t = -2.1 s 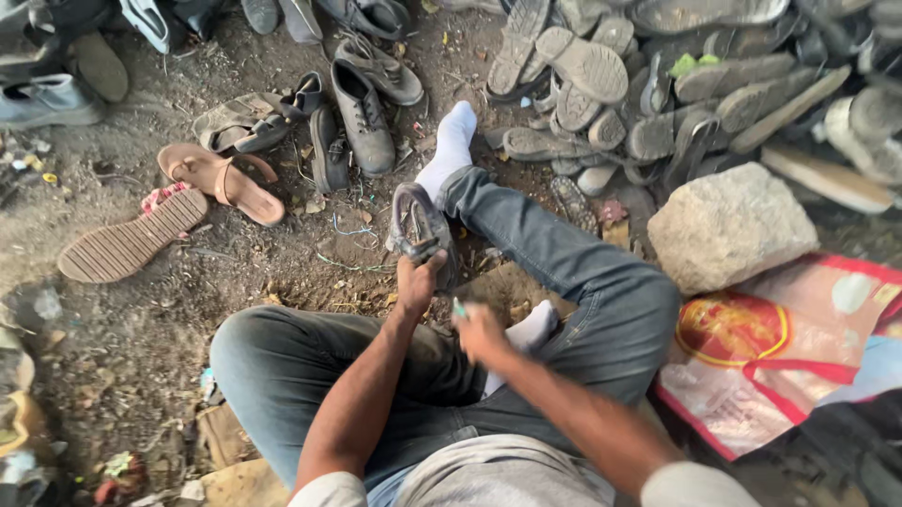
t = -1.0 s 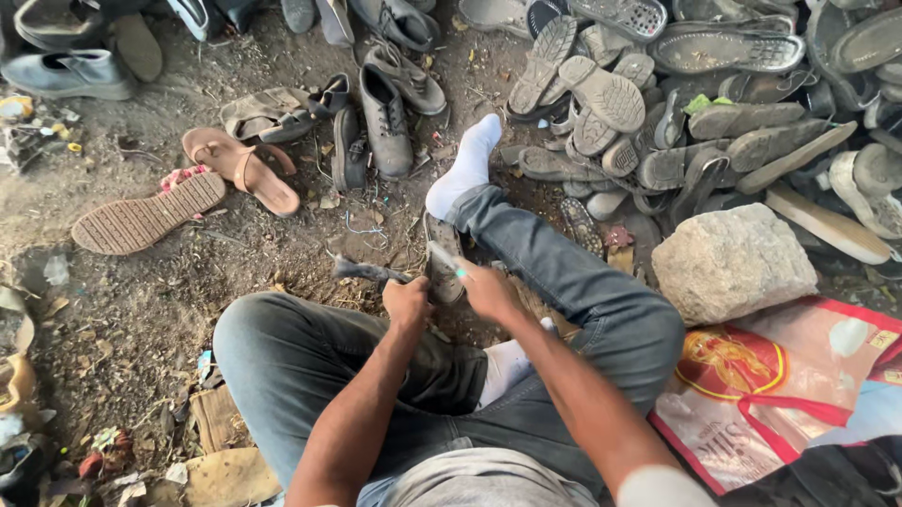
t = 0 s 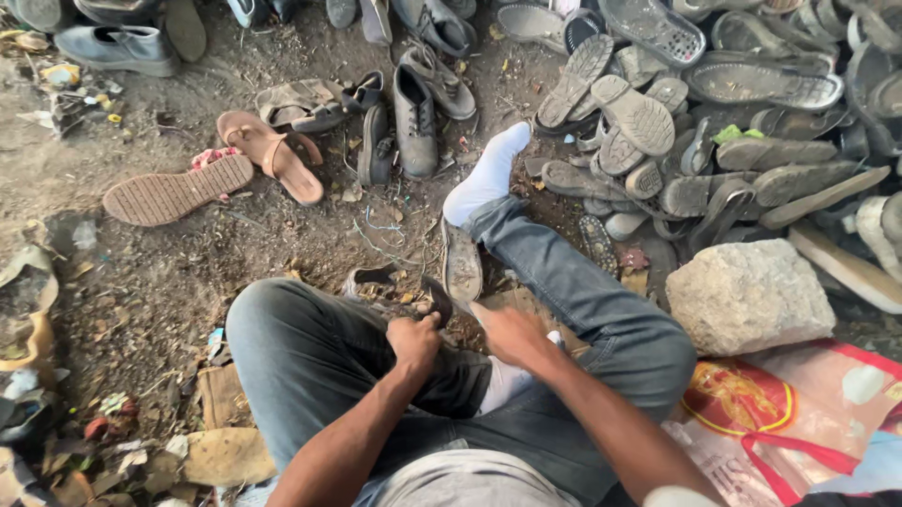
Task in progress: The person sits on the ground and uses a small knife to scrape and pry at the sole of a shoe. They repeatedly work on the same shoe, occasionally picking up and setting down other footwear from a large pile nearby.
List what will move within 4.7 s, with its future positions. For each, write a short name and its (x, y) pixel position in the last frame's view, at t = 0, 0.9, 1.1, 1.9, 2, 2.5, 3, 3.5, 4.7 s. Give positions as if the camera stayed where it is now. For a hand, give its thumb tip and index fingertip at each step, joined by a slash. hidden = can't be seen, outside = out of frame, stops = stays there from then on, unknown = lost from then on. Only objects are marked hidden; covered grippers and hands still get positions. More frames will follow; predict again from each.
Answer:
small knife with teal handle: (472, 308) (452, 286) (488, 290) (476, 269) (470, 273) (473, 283) (786, 99) (461, 245) (459, 228)
worn grey sandal sole: (462, 265) (462, 265) (462, 265) (462, 265) (462, 265) (439, 279) (739, 69) hidden hidden
dark grey strapped sandal upper: (402, 289) (409, 326) (354, 277) (364, 215) (248, 241) hidden hidden hidden hidden
black strapped sandal: (340, 108) (340, 108) (340, 108) (340, 108) (340, 108) (340, 108) (329, 104) (388, 238) (400, 252)
left hand: (439, 318)/(426, 335) (447, 350)/(438, 345) (409, 287)/(400, 281) (374, 252)/(374, 248) (323, 262)/(324, 258) (239, 229)/(240, 220) (316, 133)/(309, 121) (397, 228)/(375, 210) (414, 266)/(403, 247)
right hand: (492, 330)/(472, 304) (460, 295)/(452, 281) (500, 303)/(496, 297) (464, 282)/(475, 290) (458, 280)/(469, 289) (464, 298)/(466, 302) (666, 118)/(666, 112) (448, 267)/(442, 263) (447, 234)/(437, 239)

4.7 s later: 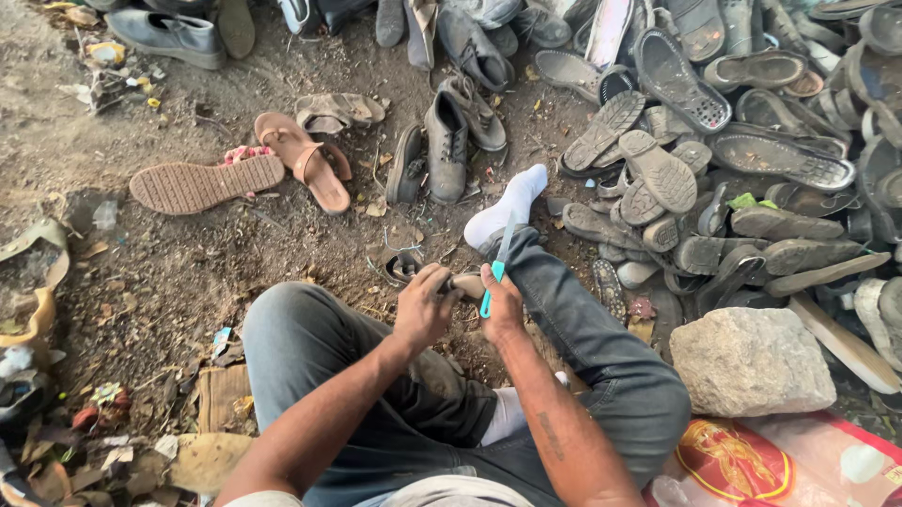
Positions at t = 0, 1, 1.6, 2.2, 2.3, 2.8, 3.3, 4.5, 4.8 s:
small knife with teal handle: (499, 263) (461, 254) (427, 285) (498, 385) (533, 472) (570, 273) (487, 313) (501, 317) (475, 288)
black strapped sandal: (440, 279) (429, 267) (384, 263) (367, 247) (287, 219) (359, 223) (429, 232) (449, 244) (450, 237)
tan and white insole: (469, 286) (429, 281) (397, 305) (435, 370) (433, 454) (514, 267) hidden hidden hidden
left hand: (456, 295)/(447, 274) (408, 248)/(409, 258) (355, 214)/(355, 229) (334, 204)/(329, 212) (315, 190)/(311, 199) (329, 160)/(330, 161) (433, 279)/(410, 268) (457, 286)/(449, 280) (439, 268)/(438, 274)
right hand: (487, 267)/(475, 271) (423, 267)/(445, 273) (399, 307)/(409, 285) (473, 406)/(480, 397) (501, 410)/(500, 398) (522, 276)/(521, 273) (465, 328)/(468, 333) (494, 331)/(485, 332) (482, 305)/(481, 300)

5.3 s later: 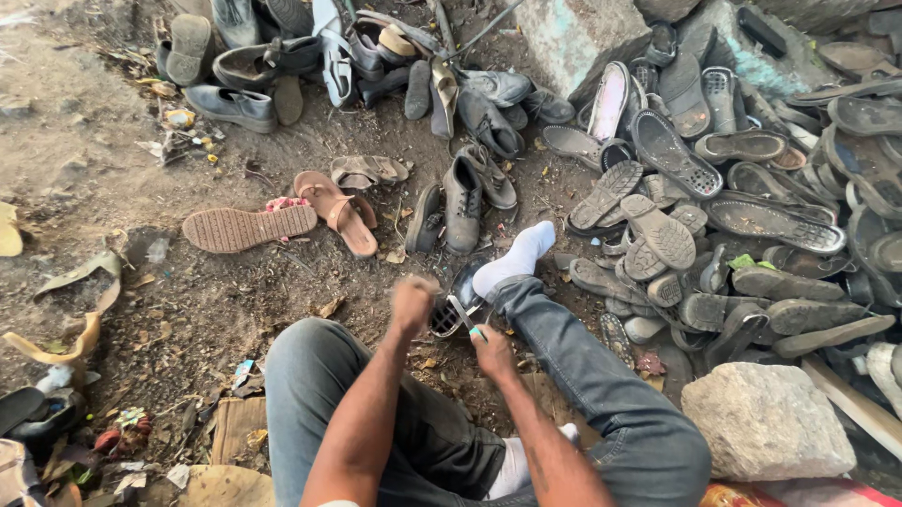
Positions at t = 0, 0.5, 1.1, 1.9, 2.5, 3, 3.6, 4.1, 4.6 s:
small knife with teal handle: (468, 323) (476, 324) (447, 307) (452, 324) (473, 321) (498, 344) (731, 287) (517, 379) (513, 376)
black strapped sandal: (454, 303) (453, 303) (459, 297) (462, 298) (460, 311) (461, 328) (663, 285) hidden hidden
dusty black shoe: (424, 218) (424, 218) (424, 218) (424, 218) (424, 218) (424, 218) (434, 207) (403, 196) (387, 186)
left hand: (427, 288)/(435, 295) (427, 303)/(431, 303) (436, 302)/(428, 305) (437, 311)/(431, 329) (146, 411)/(126, 399) (430, 264)/(421, 253) (441, 245)/(423, 216) (397, 228)/(399, 215) (388, 210)/(376, 203)
right hand: (474, 331)/(476, 325) (481, 335)/(481, 321) (456, 329)/(454, 314) (465, 341)/(459, 321) (451, 333)/(466, 345) (474, 365)/(480, 366) (650, 304)/(645, 299) (501, 386)/(494, 389) (501, 387)/(497, 389)

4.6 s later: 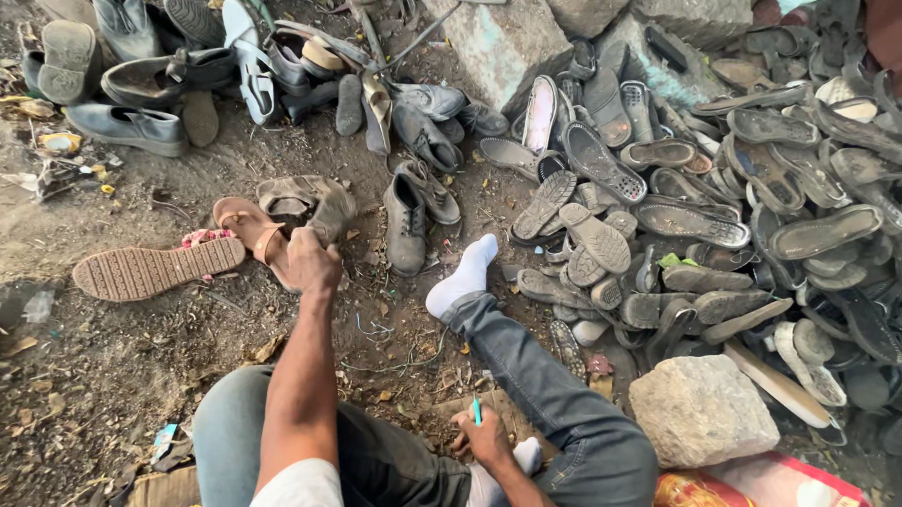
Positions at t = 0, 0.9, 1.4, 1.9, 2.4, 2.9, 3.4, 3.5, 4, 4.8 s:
small knife with teal handle: (475, 404) (660, 361) (682, 368) (703, 375) (762, 393) (746, 386) (757, 396) (788, 389) (639, 369) (436, 341)
dusty black shoe: (328, 221) (394, 353) (395, 341) (403, 337) (402, 340) (398, 338) (398, 341) (400, 337) (410, 340) (416, 324)
left hand: (330, 245)/(317, 239) (373, 350)/(370, 337) (378, 349)/(371, 338) (386, 346)/(382, 344) (389, 354)/(384, 348) (386, 348)/(383, 346) (384, 347)/(385, 343) (385, 350)/(386, 346) (401, 349)/(401, 344) (414, 342)/(409, 340)
right hand: (464, 418)/(460, 420) (644, 369)/(644, 366) (715, 379)/(717, 385) (719, 393)/(720, 395) (735, 384)/(742, 389) (755, 395)/(775, 400) (751, 385)/(759, 391) (742, 383)/(747, 389) (702, 403)/(702, 402) (441, 356)/(441, 339)

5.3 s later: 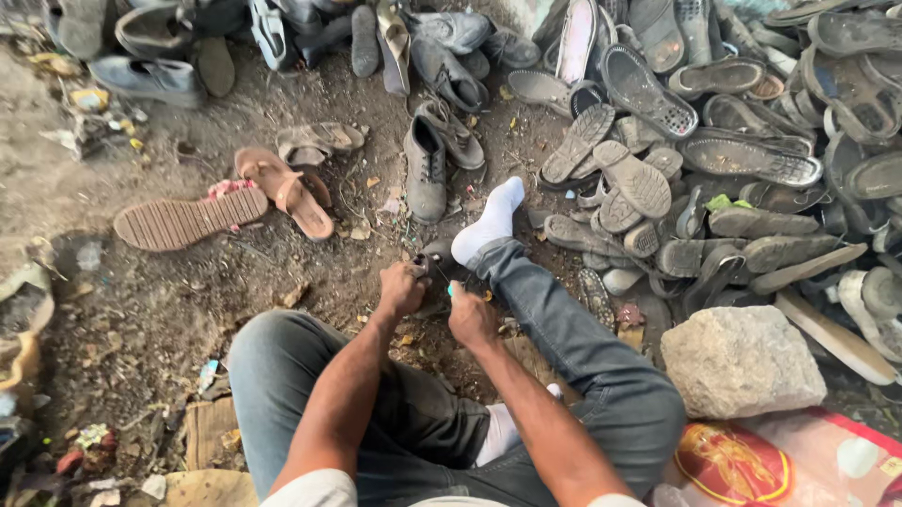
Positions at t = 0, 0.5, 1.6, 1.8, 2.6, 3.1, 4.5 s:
small knife with teal handle: (448, 286) (443, 302) (443, 324) (454, 334) (463, 333) (468, 349) (459, 328)
dusty black shoe: (430, 268) (429, 268) (433, 271) (440, 281) (458, 291) (463, 299) (431, 288)
left hand: (427, 283)/(425, 279) (428, 279)/(424, 273) (441, 282)/(440, 281) (452, 294)/(454, 291) (458, 284)/(467, 290) (474, 327)/(477, 322) (459, 284)/(453, 277)
right hand: (461, 306)/(457, 291) (452, 310)/(444, 298) (442, 331)/(441, 326) (455, 348)/(452, 340) (462, 368)/(460, 355) (459, 348)/(458, 353) (458, 336)/(460, 330)

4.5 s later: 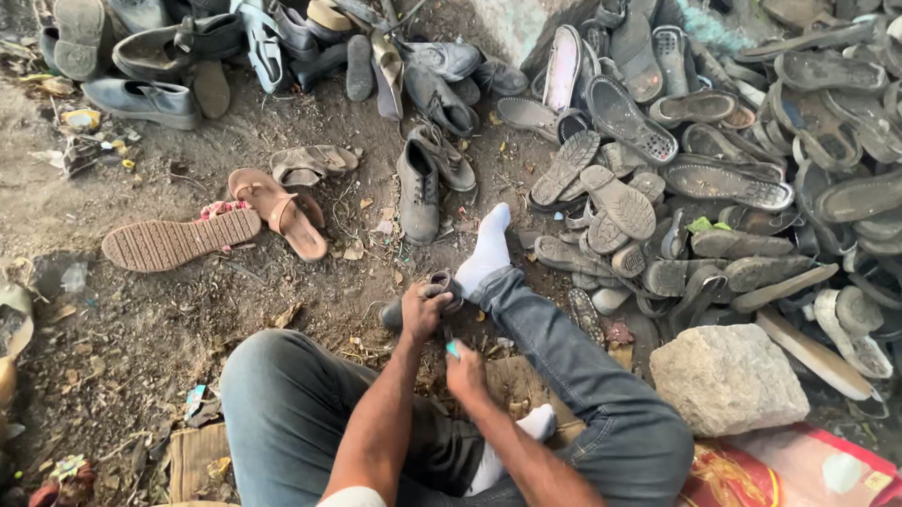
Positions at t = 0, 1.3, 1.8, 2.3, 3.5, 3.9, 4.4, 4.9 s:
small knife with teal handle: (450, 342) (446, 350) (457, 363) (464, 358) (475, 355) (448, 313) (454, 347) (457, 386)
dusty black shoe: (421, 303) (440, 306) (452, 304) (454, 300) (428, 314) (423, 302) (417, 313) (406, 319)
left hand: (449, 298)/(443, 291) (429, 331)/(429, 325) (452, 327)/(449, 320) (458, 323)/(456, 325) (436, 330)/(430, 330) (433, 333)/(421, 333) (425, 340)/(417, 344) (414, 346)/(408, 350)
right hand: (448, 350)/(451, 344) (447, 357)/(447, 348) (455, 366)/(455, 359) (458, 382)/(456, 383) (480, 373)/(482, 353) (462, 331)/(458, 326) (470, 353)/(467, 350) (475, 390)/(465, 382)

